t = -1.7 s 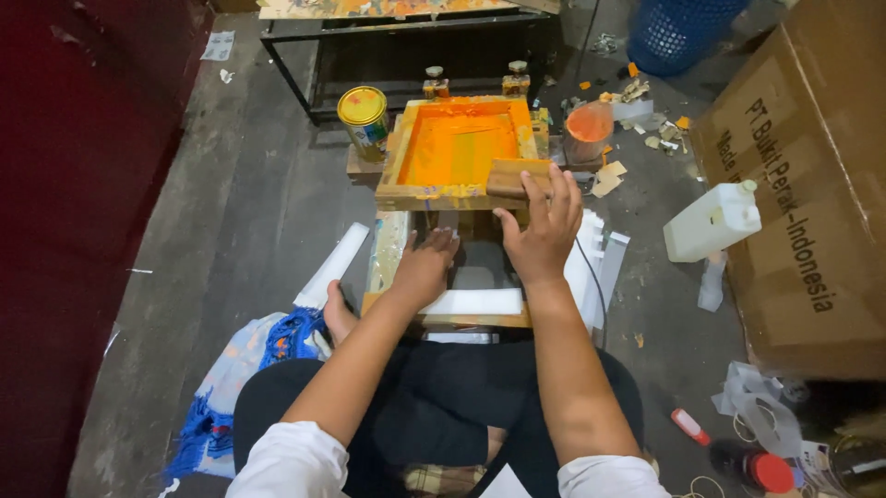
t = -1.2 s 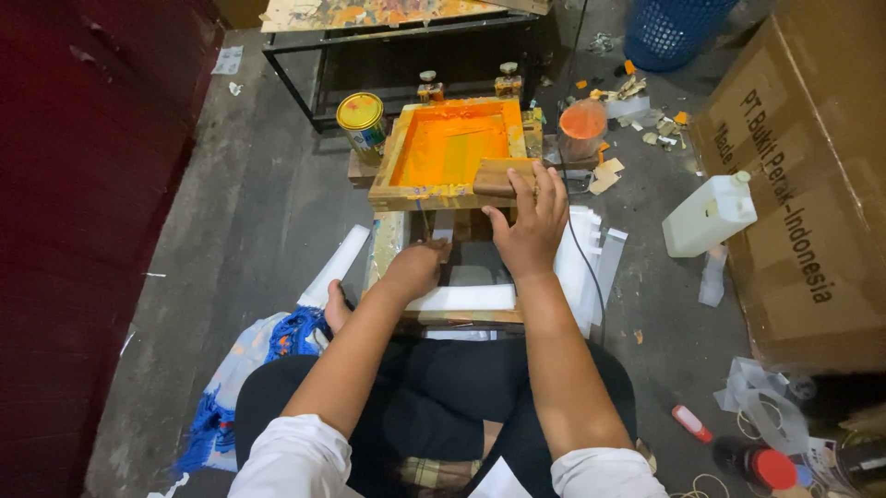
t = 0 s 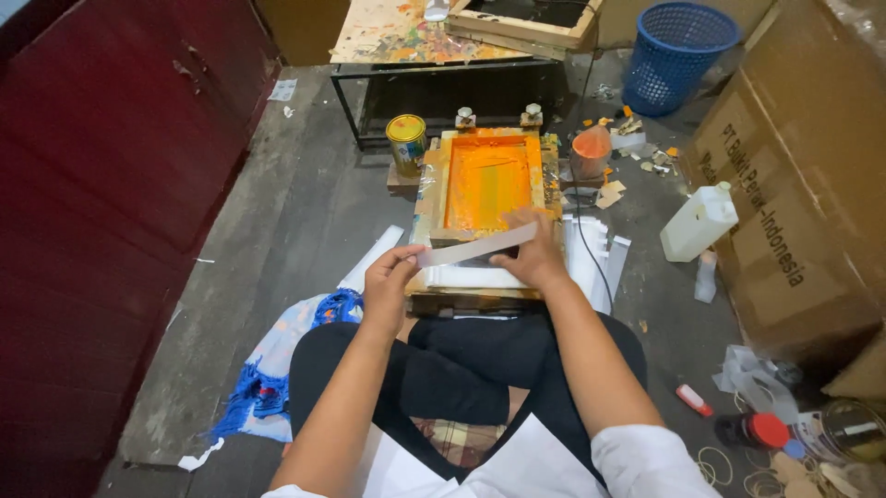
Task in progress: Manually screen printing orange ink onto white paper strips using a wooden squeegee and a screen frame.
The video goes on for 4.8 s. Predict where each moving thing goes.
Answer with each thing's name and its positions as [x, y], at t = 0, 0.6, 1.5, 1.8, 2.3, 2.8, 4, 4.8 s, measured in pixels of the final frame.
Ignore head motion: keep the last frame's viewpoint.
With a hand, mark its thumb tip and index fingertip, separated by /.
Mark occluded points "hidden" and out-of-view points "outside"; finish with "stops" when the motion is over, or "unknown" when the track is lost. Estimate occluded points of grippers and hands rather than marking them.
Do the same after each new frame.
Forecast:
translucent white paper strip: [478, 245] [498, 278] [481, 291] [457, 300] [465, 271] [486, 213] [454, 226] [460, 222]
left hand: [411, 260]/[421, 246] [431, 290]/[431, 272] [406, 308]/[404, 287] [375, 315]/[372, 291] [389, 289]/[385, 266] [424, 218]/[424, 204] [445, 221]/[449, 211] [445, 219]/[443, 208]
right hand: [495, 260]/[506, 216] [463, 284]/[462, 276] [485, 289]/[481, 275] [497, 293]/[487, 269] [525, 266]/[513, 248] [550, 212]/[541, 203] [509, 227]/[503, 221] [507, 227]/[508, 215]

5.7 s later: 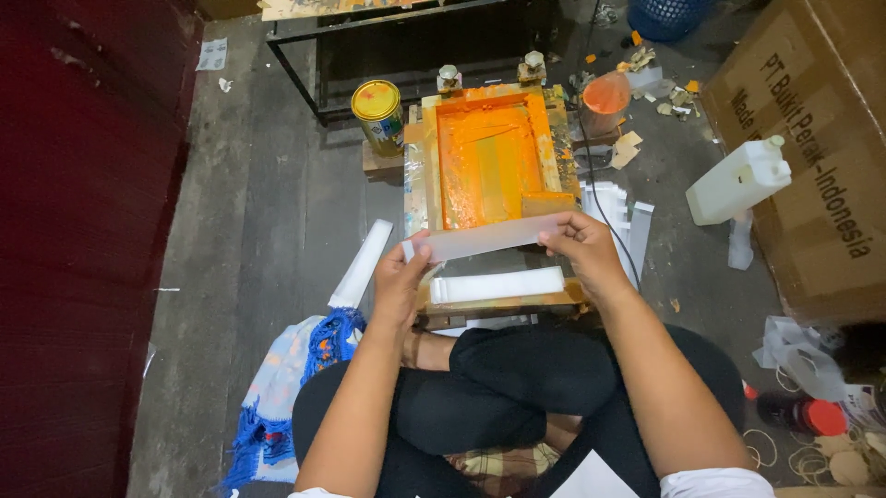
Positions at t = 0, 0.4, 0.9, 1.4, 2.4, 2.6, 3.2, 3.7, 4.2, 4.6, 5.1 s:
translucent white paper strip: [483, 238] [486, 238] [491, 238] [496, 238] [551, 260] [539, 258] [505, 255] [477, 249] [463, 246] [460, 243] [433, 275]
left hand: [431, 249]/[426, 234] [422, 248]/[418, 240] [423, 253]/[425, 247] [426, 258]/[422, 238] [471, 291]/[475, 271] [466, 284]/[466, 265] [449, 263]/[441, 254] [419, 258]/[399, 258] [412, 252]/[383, 246] [419, 248]/[413, 234] [462, 272]/[466, 253]
right hand: [541, 238]/[542, 223] [543, 233]/[545, 223] [572, 229]/[557, 224] [545, 236]/[563, 216] [499, 272]/[485, 262] [506, 264]/[491, 251] [516, 246]/[503, 236] [525, 239]/[514, 231] [526, 237]/[519, 229] [527, 239]/[521, 229] [502, 278]/[495, 263]

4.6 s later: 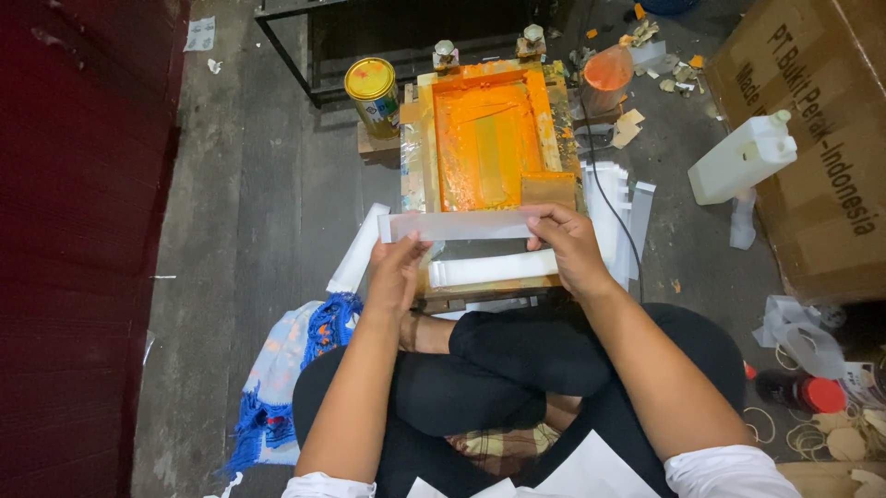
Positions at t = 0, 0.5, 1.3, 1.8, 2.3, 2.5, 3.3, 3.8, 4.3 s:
translucent white paper strip: [458, 225] [431, 259] [436, 260] [454, 247] [475, 237] [490, 231] [485, 233] [395, 243] [339, 244]
left hand: [417, 231]/[410, 217] [461, 255]/[465, 236] [464, 260]/[465, 243] [453, 256]/[453, 234] [453, 251]/[452, 228] [451, 249]/[448, 227] [419, 249]/[417, 234] [336, 271]/[336, 260] [333, 284]/[337, 273]
right hand: [527, 220]/[521, 210] [502, 261]/[494, 245] [506, 254]/[502, 243] [523, 232]/[520, 224] [541, 216]/[539, 208] [555, 207]/[553, 199] [544, 221]/[547, 215] [457, 223]/[457, 202] [357, 218]/[353, 215]

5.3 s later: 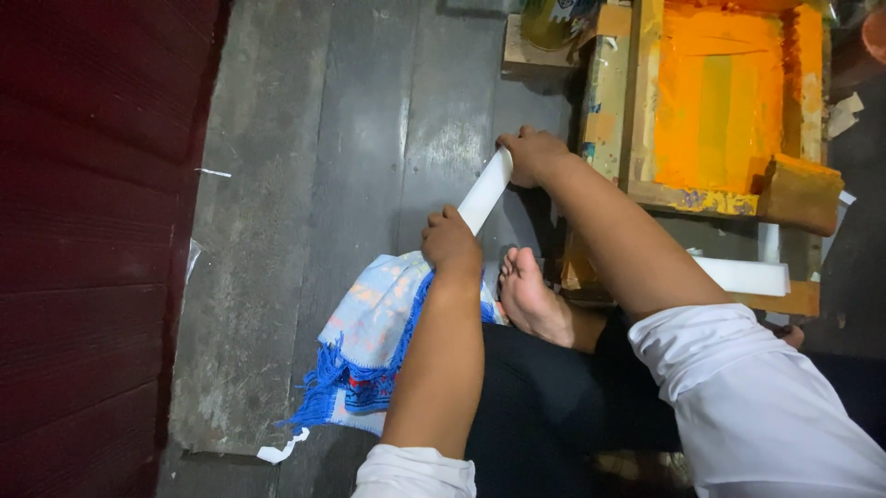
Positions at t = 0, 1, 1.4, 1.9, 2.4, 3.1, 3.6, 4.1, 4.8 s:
left hand: [460, 242]/[448, 222] [517, 230]/[473, 176] [650, 248]/[625, 177] [665, 293]/[677, 230] [675, 307]/[668, 250] [660, 298]/[650, 259] [658, 294]/[652, 253] [662, 297]/[657, 259] [662, 296]/[659, 258]
right hand: [518, 174]/[500, 141] [716, 223]/[714, 186] outside [819, 257]/[866, 221] [783, 299]/[775, 252] [757, 306]/[747, 267] [762, 307]/[753, 269] [764, 304]/[751, 268] [775, 307]/[762, 273]

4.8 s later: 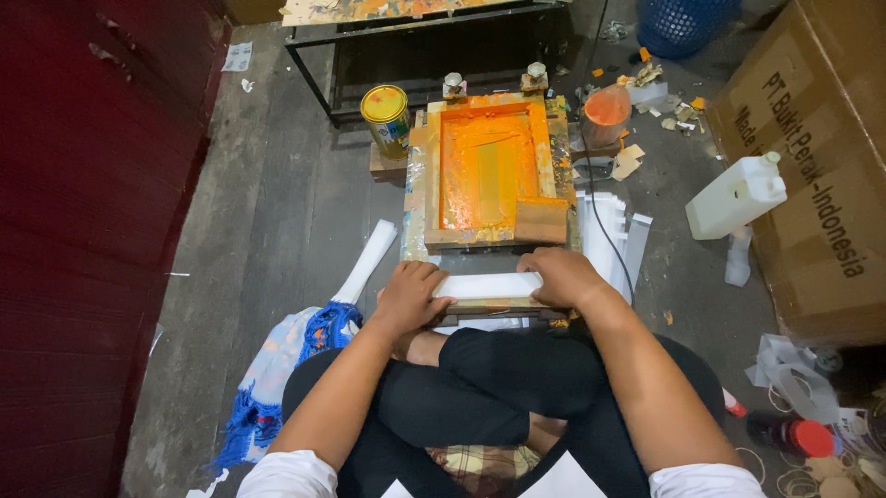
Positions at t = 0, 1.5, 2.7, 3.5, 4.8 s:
translucent white paper strip: [487, 285] [488, 284] [503, 244] [545, 266] [477, 246]
left hand: [454, 300]/[447, 273] [455, 301]/[446, 275] [440, 254]/[443, 252] [473, 278]/[475, 278] [414, 249]/[421, 253]
right hand: [537, 295]/[525, 272] [533, 296]/[528, 271] [540, 244]/[539, 230] [488, 269]/[491, 286] [524, 240]/[516, 232]

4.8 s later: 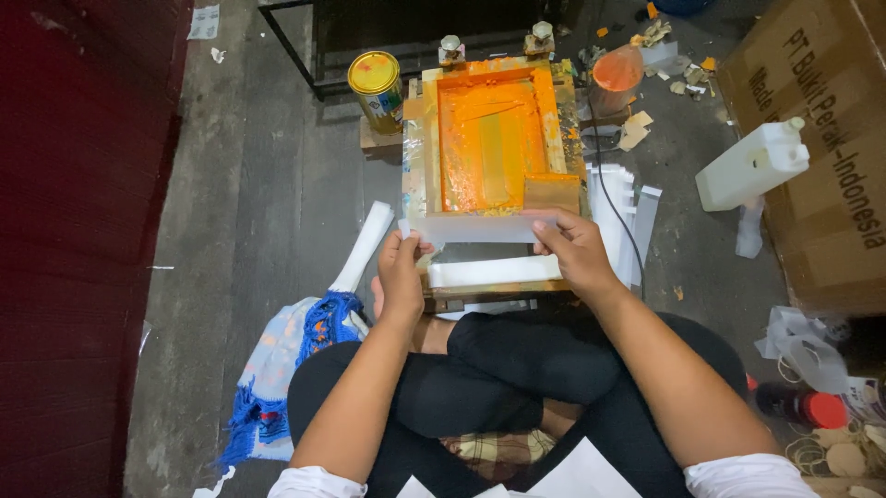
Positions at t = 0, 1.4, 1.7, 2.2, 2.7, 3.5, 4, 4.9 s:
translucent white paper strip: [479, 228] [459, 245] [484, 231] [501, 228] [499, 225] [510, 224] [520, 223] [536, 240]
left hand: [412, 233]/[419, 236] [450, 241]/[457, 225] [440, 233]/[443, 222] [436, 235]/[435, 225] [432, 235]/[433, 225] [439, 241]/[435, 227] [446, 242]/[442, 229] [465, 253]/[458, 239]
right hand: [532, 222]/[523, 213] [520, 249]/[510, 237] [542, 232]/[534, 220] [561, 229]/[559, 217] [567, 223]/[563, 212] [563, 227]/[575, 203] [558, 230]/[549, 207] [536, 240]/[527, 223]

